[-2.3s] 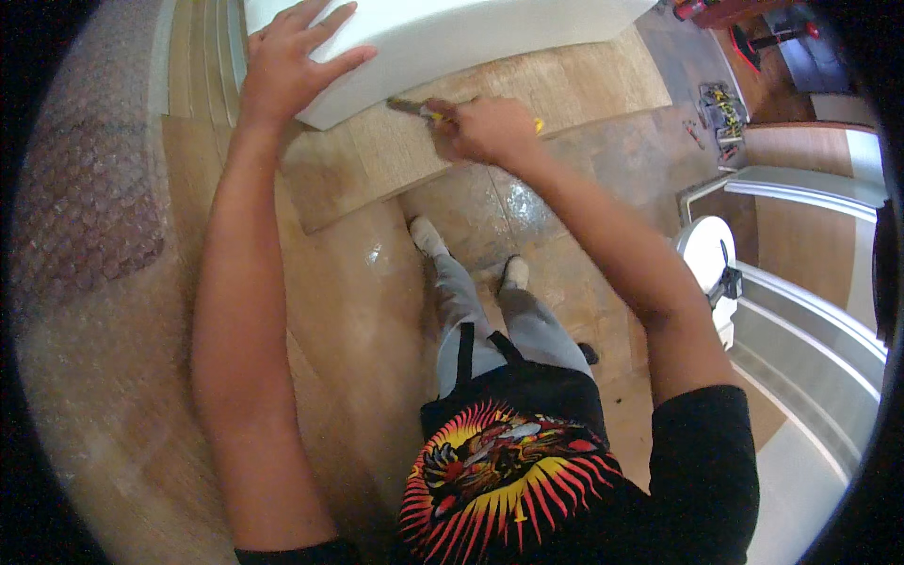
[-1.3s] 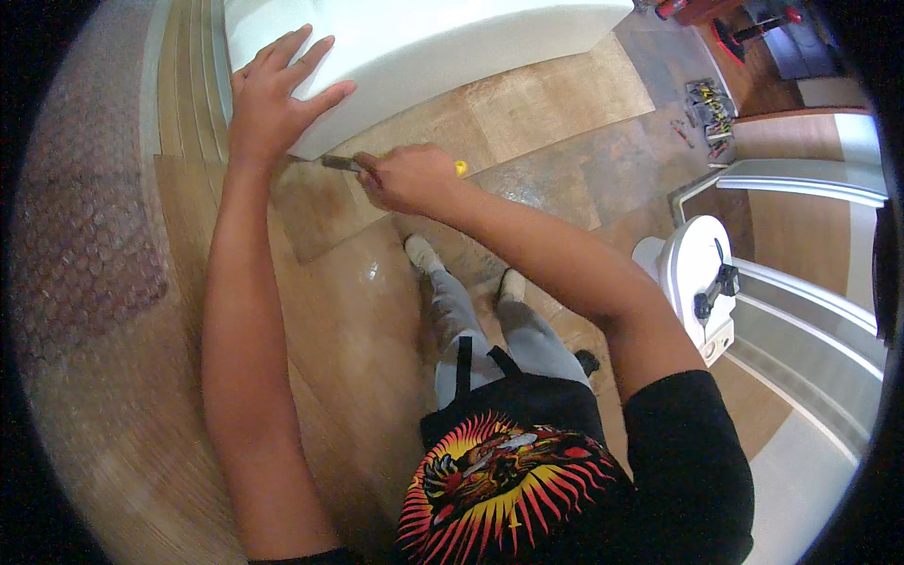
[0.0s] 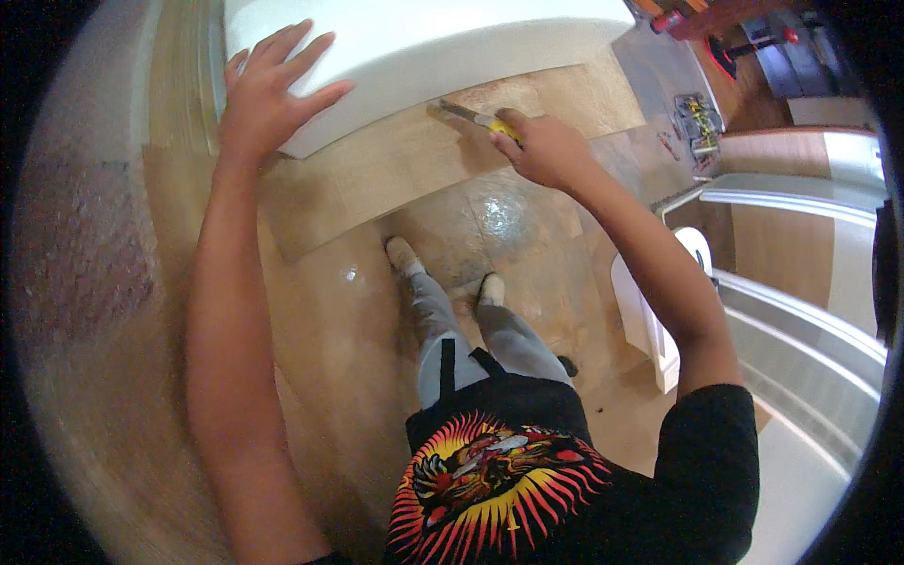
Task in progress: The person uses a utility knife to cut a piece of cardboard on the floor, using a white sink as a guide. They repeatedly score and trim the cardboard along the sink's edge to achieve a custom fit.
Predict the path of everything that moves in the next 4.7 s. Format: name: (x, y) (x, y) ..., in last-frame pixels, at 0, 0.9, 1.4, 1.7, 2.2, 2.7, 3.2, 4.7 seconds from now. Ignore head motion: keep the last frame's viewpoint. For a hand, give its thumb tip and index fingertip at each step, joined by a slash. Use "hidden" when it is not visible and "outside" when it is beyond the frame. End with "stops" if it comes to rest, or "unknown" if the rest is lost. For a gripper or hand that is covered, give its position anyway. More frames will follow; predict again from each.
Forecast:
yellow and black utility knife: (497, 126) (518, 171) (484, 177) (381, 170) (387, 151) (469, 124) (511, 114) (436, 125)
right hand: (493, 139)/(506, 122) (514, 194)/(507, 149) (486, 197)/(468, 155) (377, 188)/(398, 167) (379, 163)/(415, 148) (465, 135)/(501, 127) (505, 124)/(541, 125) (426, 139)/(463, 123)

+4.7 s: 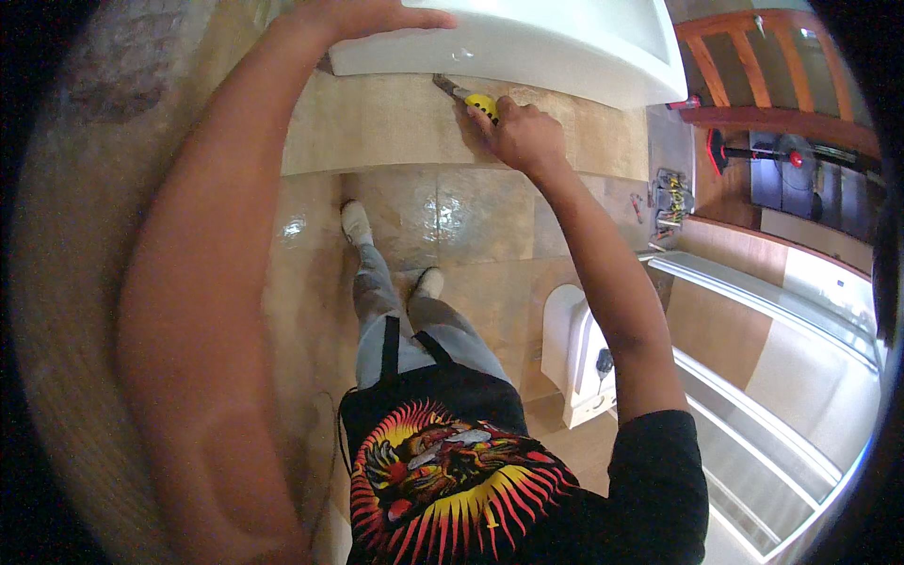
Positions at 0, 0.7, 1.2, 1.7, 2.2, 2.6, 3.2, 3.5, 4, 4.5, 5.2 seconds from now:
yellow and black utility knife: (480, 105) (557, 126) (584, 173) (512, 121) (599, 137) (535, 134) (583, 131) (583, 148) (508, 117) (600, 136) (555, 123)
left hand: (445, 32)/outside (437, 35)/outside (410, 13)/outside (425, 18)/outside stops
right hand: (468, 112)/(502, 114) (553, 130)/(574, 146) (578, 180)/(593, 188) (502, 126)/(526, 134) (594, 138)/(608, 155) (530, 139)/(550, 149) (580, 134)/(594, 151) (578, 150)/(593, 164) (502, 120)/(523, 131) (596, 138)/(606, 154) (548, 127)/(563, 143)

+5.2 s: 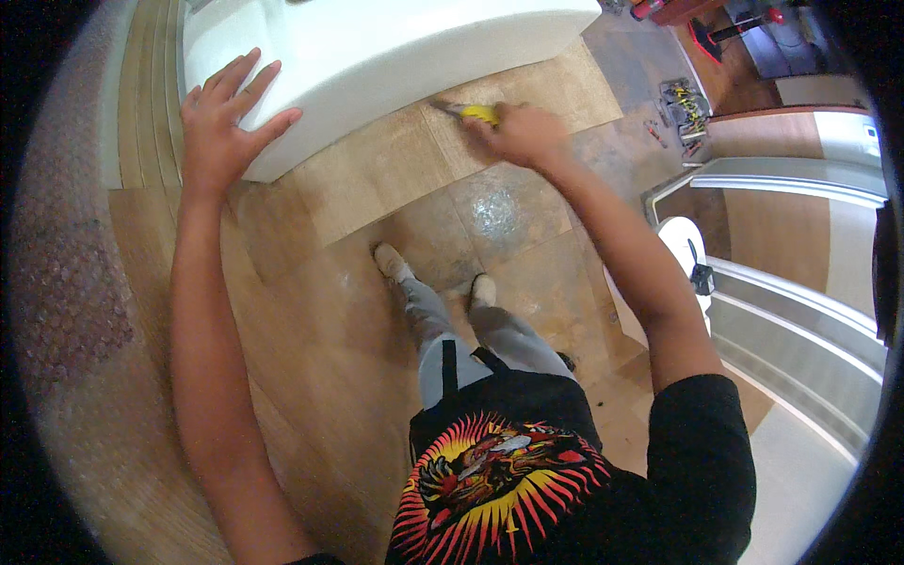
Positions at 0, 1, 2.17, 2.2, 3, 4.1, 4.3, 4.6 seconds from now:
yellow and black utility knife: (479, 114) (675, 339) (648, 272) (647, 271) (644, 266) (474, 135) stops
left hand: (286, 113)/(276, 65) (473, 117)/(410, 113) (550, 107)/(494, 83) (538, 111)/(479, 90) (526, 35)/outside (456, 49)/outside (461, 50)/outside (460, 51)/outside
right hand: (468, 125)/(502, 127) (681, 336)/(669, 355) (640, 270)/(640, 283) (638, 273)/(638, 284) (645, 273)/(632, 273) (478, 125)/(492, 105) stops

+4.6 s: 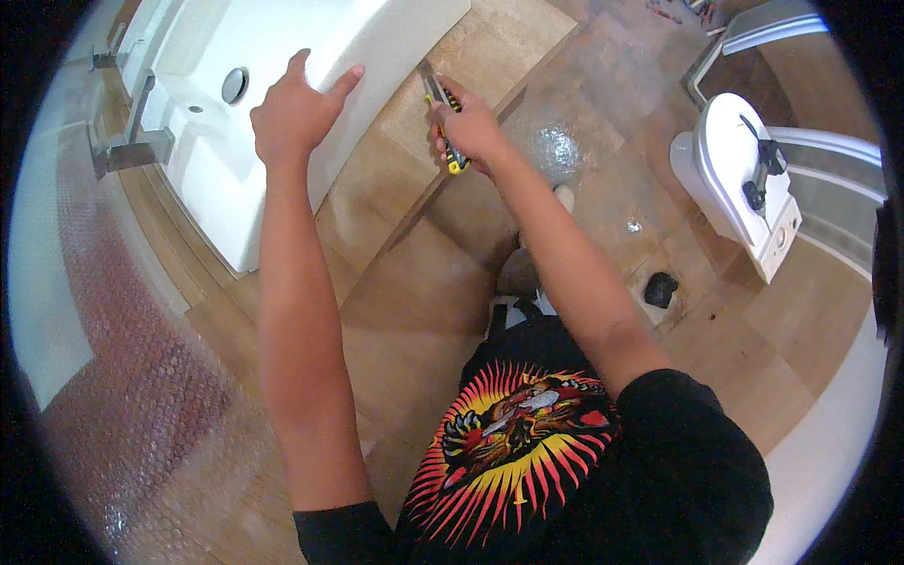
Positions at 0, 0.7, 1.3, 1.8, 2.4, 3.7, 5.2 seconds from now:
yellow and black utility knife: (442, 116) (437, 123) (426, 121) (424, 129) (416, 133) (415, 144) (419, 158)
right hand: (433, 109)/(440, 81) (430, 116)/(433, 90) (417, 108)/(417, 82) (415, 118)/(414, 93) (410, 124)/(404, 96) (407, 140)/(405, 115) (409, 147)/(414, 118)

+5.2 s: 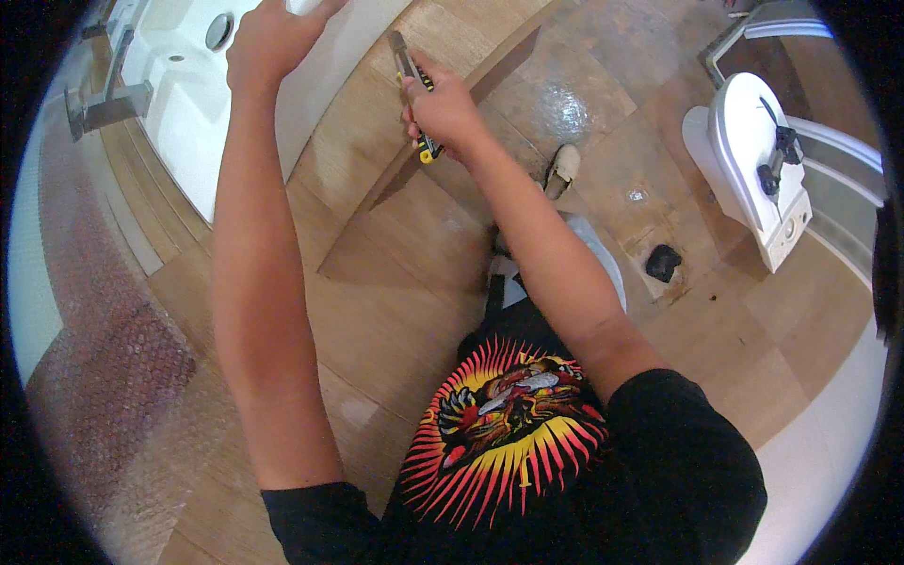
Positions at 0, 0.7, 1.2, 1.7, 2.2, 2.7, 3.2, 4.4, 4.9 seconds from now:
right hand: (402, 84)/(410, 55) (403, 76)/(403, 51) (405, 89)/(410, 63) (403, 77)/(408, 50) (397, 70)/(404, 41) (389, 68)/(398, 41) (394, 64)/(404, 34) (393, 74)/(399, 40) (396, 79)/(401, 48)

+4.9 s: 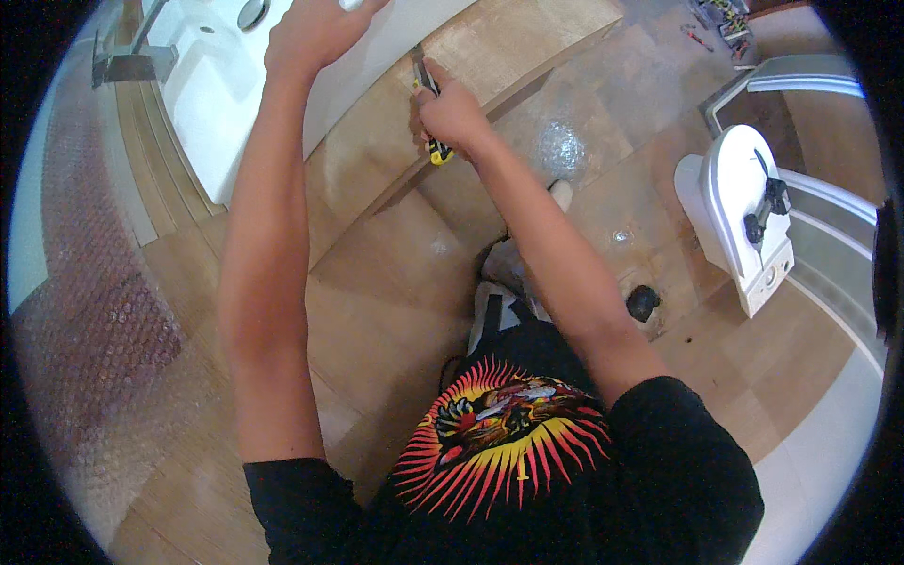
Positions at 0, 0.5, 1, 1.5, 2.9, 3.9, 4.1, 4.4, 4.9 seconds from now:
yellow and black utility knife: (429, 103) (435, 102) (478, 132) (507, 138) (531, 130) (478, 86) (474, 84) (460, 86) (436, 104)
left hand: outside outside outside outside outside outside (389, 1)/outside outside outside
right hand: (420, 92)/(428, 63) (426, 89)/(429, 67) (474, 128)/(468, 93) (508, 132)/(502, 94) (540, 184)/(529, 84) (470, 87)/(484, 48) (467, 78)/(482, 45) (453, 77)/(468, 52) (426, 97)/(437, 68)

